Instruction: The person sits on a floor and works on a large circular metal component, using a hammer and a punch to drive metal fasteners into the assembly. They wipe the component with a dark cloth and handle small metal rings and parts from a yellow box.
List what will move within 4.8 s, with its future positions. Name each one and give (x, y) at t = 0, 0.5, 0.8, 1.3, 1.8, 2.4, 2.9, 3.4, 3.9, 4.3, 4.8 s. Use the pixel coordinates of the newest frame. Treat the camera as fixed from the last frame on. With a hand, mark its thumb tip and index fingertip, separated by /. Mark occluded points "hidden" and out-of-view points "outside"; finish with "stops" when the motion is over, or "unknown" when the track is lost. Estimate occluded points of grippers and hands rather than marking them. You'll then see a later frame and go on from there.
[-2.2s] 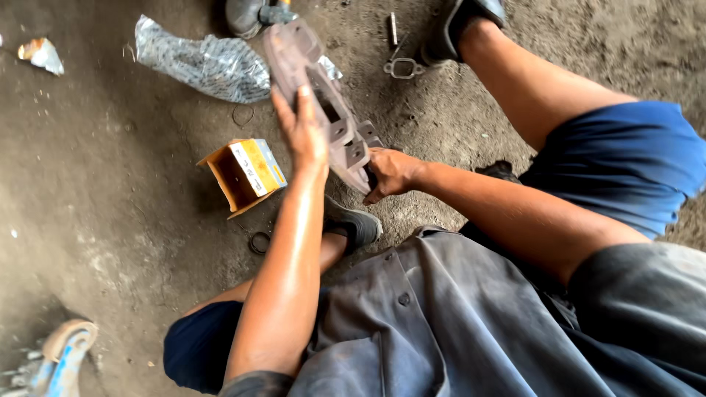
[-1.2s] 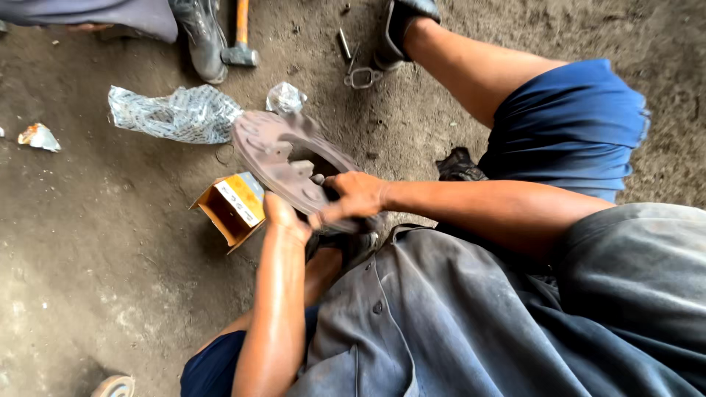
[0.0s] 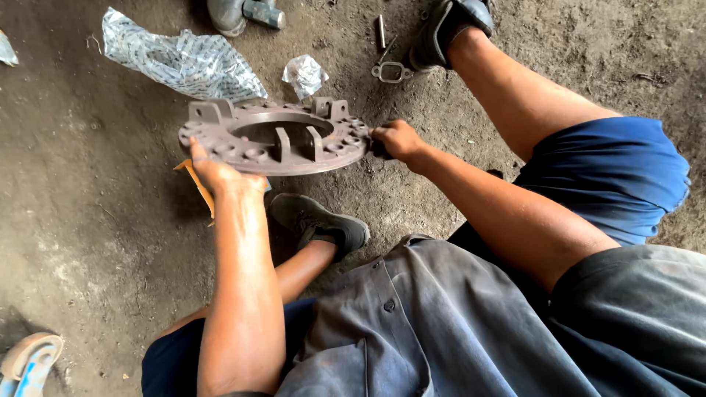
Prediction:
large circular metal plate: (277, 135) (284, 145) (281, 136) (296, 106) (315, 96) (308, 94) (317, 103) (320, 107) (312, 115) (289, 124) (258, 154)
left hand: (187, 138)/(219, 123) (228, 167)/(253, 150) (231, 141)/(250, 132) (246, 88)/(254, 88) (251, 82)/(252, 83) (250, 81)/(254, 87) (262, 98)/(263, 97) (264, 96)/(268, 96) (259, 103)/(260, 102) (249, 118)/(262, 114) (233, 179)/(252, 174)
right hand: (374, 130)/(372, 143) (372, 127)/(376, 120) (357, 134)/(358, 131) (367, 136)/(367, 136) (378, 134)/(360, 135) (354, 120)/(344, 130) (353, 126)/(349, 135) (355, 125)/(354, 136) (350, 130)/(351, 141) (351, 151)/(349, 147) (336, 158)/(346, 149)

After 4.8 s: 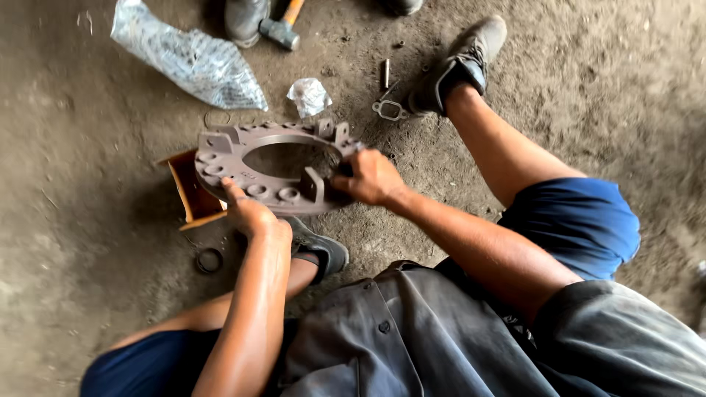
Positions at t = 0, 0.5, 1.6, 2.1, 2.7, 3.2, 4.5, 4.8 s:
large circular metal plate: (281, 163) (332, 167) (358, 136) (326, 126) (350, 120) stops
dark cloth rag: (464, 222) (464, 222) (464, 222) (464, 222) (536, 254) (312, 98) (382, 176) (393, 176)
left hand: (224, 183)/(239, 182) (286, 197)/(296, 191) (325, 175)/(320, 188) (282, 146)/(264, 132) (359, 183)/(356, 161) (252, 153)/(275, 130) (373, 214)/(359, 184) (360, 207)/(363, 195)
right hand: (335, 182)/(343, 175) (388, 184)/(395, 164) (404, 167)/(413, 155) (420, 150)/(423, 120) (542, 290)/(553, 273) (457, 253)/(377, 194) (374, 163)/(366, 154) (388, 149)/(381, 152)

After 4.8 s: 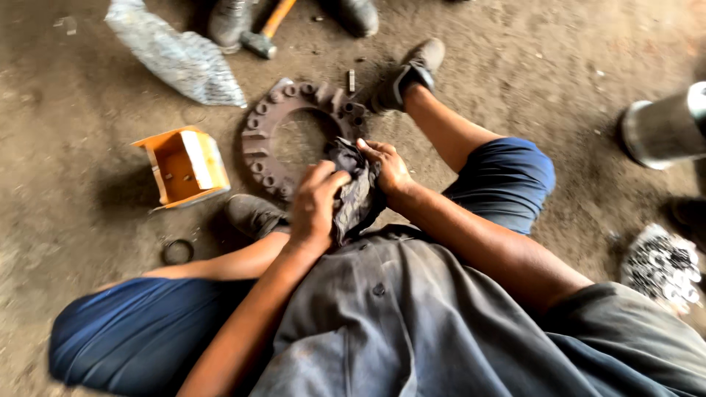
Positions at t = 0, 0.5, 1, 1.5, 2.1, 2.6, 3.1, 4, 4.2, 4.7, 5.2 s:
dark cloth rag: (353, 190) (454, 147) (411, 116) (370, 189) (299, 128) (299, 125) (262, 129) (286, 169) (293, 179) (272, 193) (337, 212)
small metal pin: hidden (272, 164) (294, 178) (293, 185) hidden hidden hidden hidden hidden hidden hidden
left hand: (339, 191)/(343, 177) (284, 164)/(283, 159) (302, 181)/(300, 175) (304, 187)/(301, 183) (306, 142)/(283, 127) (303, 114)/(300, 111) (223, 105)/(250, 101) (315, 156)/(336, 147) (315, 174)/(328, 174) (318, 156)/(347, 158) (328, 99)/(337, 101)
right hand: (360, 141)/(351, 148) (474, 136)/(489, 121) (430, 103)/(442, 90) (377, 173)/(379, 163) (342, 117)/(318, 123) (343, 143)/(298, 143) (450, 68)/(328, 73) (335, 185)/(311, 135) (344, 179)/(331, 144) (344, 194)/(340, 159) (366, 197)/(369, 189)

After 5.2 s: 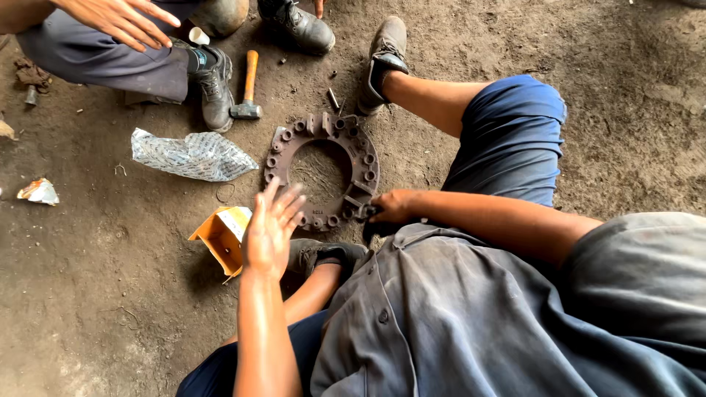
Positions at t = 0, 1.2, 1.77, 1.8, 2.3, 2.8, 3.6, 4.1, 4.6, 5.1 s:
dark cloth rag: (378, 224) hidden (363, 217) (360, 217) (368, 226) (380, 230) (373, 232) (301, 264) (345, 135) (288, 222)
left hand: (263, 190)/(286, 173) (195, 284)/(193, 284) (203, 283)/(199, 281) (203, 284)/(199, 282) (209, 275)/(203, 275) (222, 282)/(217, 281) (217, 273)/(216, 270) (244, 205)/(291, 167) (177, 260)/(251, 175) (262, 221)/(294, 187)
right hand: (371, 219)/(375, 207) (379, 242)/(395, 228) (350, 215)/(357, 214) (342, 206)/(348, 207) (354, 228)/(362, 216) (367, 237)/(382, 225) (357, 239)/(368, 228) (277, 287)/(231, 253) (336, 118)/(335, 97) (269, 226)/(240, 186)

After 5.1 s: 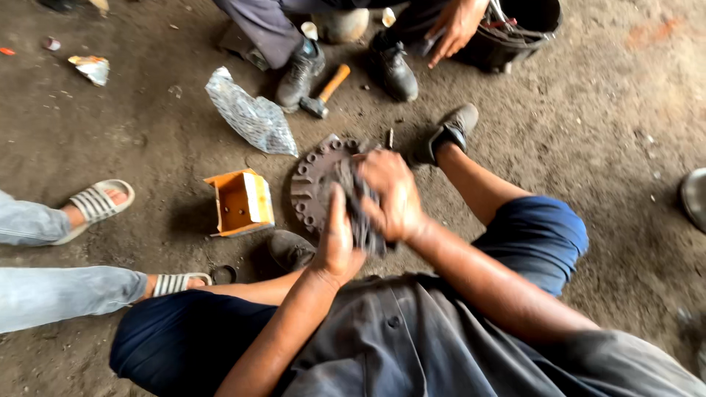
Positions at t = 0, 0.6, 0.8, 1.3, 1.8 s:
dark cloth rag: (362, 207) (392, 204) (377, 196) (342, 195) (320, 212)
left hand: (339, 196)/(373, 186) (409, 215)/(387, 164) (378, 188)/(363, 168) (338, 179)/(336, 167) (310, 195)/(300, 202)
right hand: (354, 199)/(353, 157) (414, 172)/(372, 181) (402, 178)/(351, 191) (415, 168)/(365, 172) (360, 244)/(336, 227)

